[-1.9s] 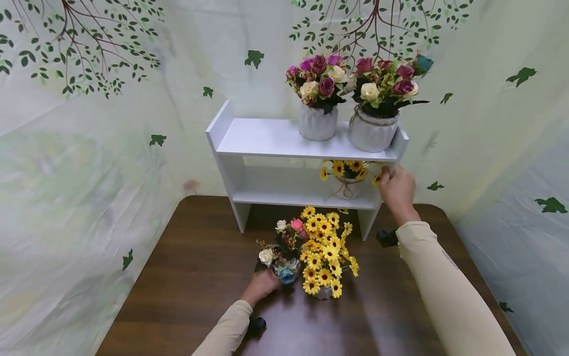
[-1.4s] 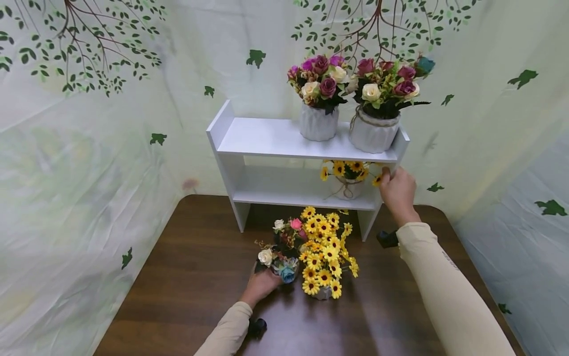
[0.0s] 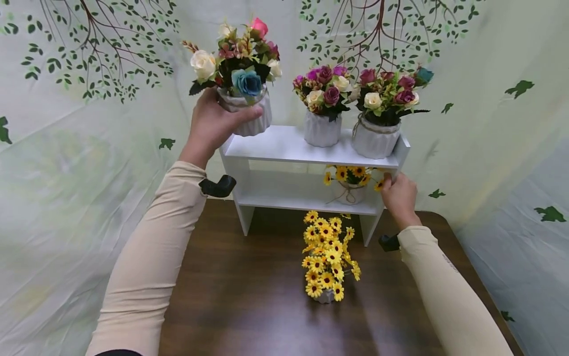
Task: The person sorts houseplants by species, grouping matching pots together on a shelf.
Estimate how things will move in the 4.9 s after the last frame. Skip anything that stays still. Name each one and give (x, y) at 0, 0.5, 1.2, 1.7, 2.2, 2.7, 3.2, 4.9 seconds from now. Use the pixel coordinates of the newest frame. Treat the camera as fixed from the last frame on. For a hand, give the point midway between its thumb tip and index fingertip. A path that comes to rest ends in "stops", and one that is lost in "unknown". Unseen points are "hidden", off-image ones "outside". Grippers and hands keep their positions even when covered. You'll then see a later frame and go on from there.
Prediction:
white pot of mixed roses with a blue rose: (242, 85) (257, 100) (261, 107) stops
white pot of yellow daisies: (325, 276) (325, 276) (325, 276) (325, 276) (325, 276) (325, 276) (326, 274) (269, 240)
left hand: (241, 97) (257, 111) (258, 117) (256, 119) (244, 135) (275, 245) (314, 280) (266, 252)

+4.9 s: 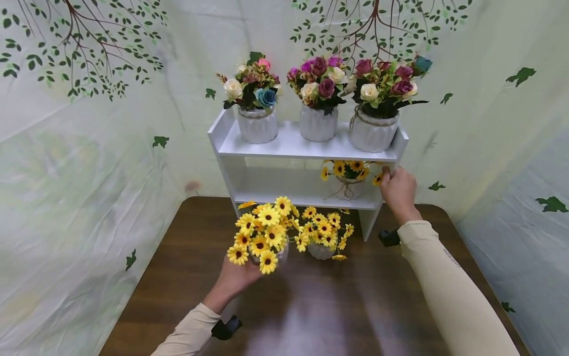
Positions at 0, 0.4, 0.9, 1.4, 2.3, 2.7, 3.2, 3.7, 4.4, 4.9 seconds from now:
white pot of yellow daisies: (265, 238) (270, 208) (278, 179) (288, 174) (301, 175) stops
white pot of yellow daisies with a drooping bloom: (323, 234) (323, 234) (323, 234) (323, 234) (323, 234) (323, 234) (324, 235) (325, 233) (324, 235) (275, 209)
left hand: (262, 251) (266, 225) (272, 188) (284, 176) (295, 174) (283, 209) (309, 240) (318, 239) (312, 239) (269, 215)

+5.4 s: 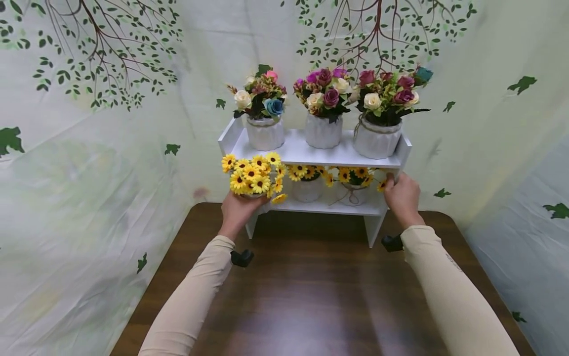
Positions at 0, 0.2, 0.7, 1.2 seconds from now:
left hand: (252, 190) (258, 185) (262, 176) (260, 178)

